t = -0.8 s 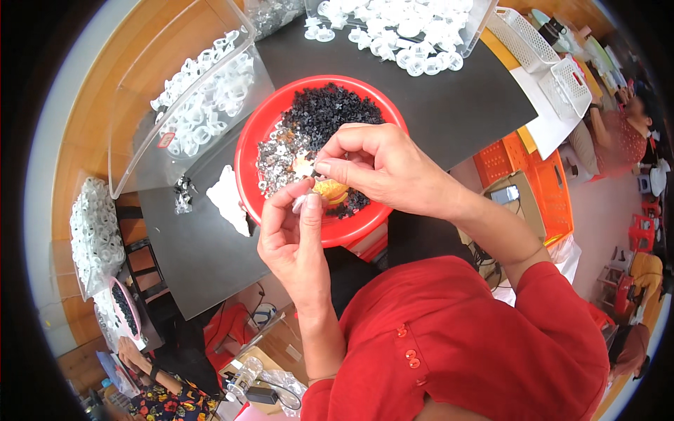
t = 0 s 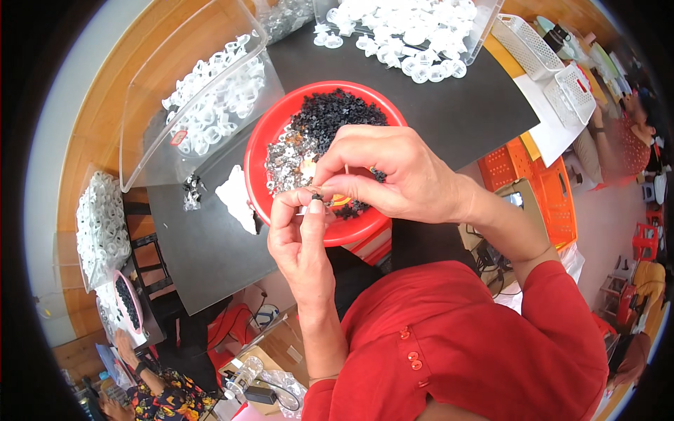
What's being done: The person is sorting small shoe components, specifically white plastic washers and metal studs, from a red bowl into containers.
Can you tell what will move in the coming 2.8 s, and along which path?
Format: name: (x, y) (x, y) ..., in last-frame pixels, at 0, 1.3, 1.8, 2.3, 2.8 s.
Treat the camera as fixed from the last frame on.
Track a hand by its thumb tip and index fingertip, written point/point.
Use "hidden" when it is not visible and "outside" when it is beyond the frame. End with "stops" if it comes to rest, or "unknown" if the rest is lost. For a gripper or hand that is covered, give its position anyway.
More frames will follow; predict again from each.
white plastic ring washer: (303, 208) (316, 189) (308, 192) (297, 193) hidden
left hand: (309, 200)/(316, 197) (303, 203)/(301, 171) (309, 209)/(299, 185) (302, 207)/(290, 187) (264, 212)/(261, 184)
right hand: (336, 178)/(333, 170) (333, 189)/(339, 177) (326, 203)/(327, 191) (315, 199)/(315, 186) outside

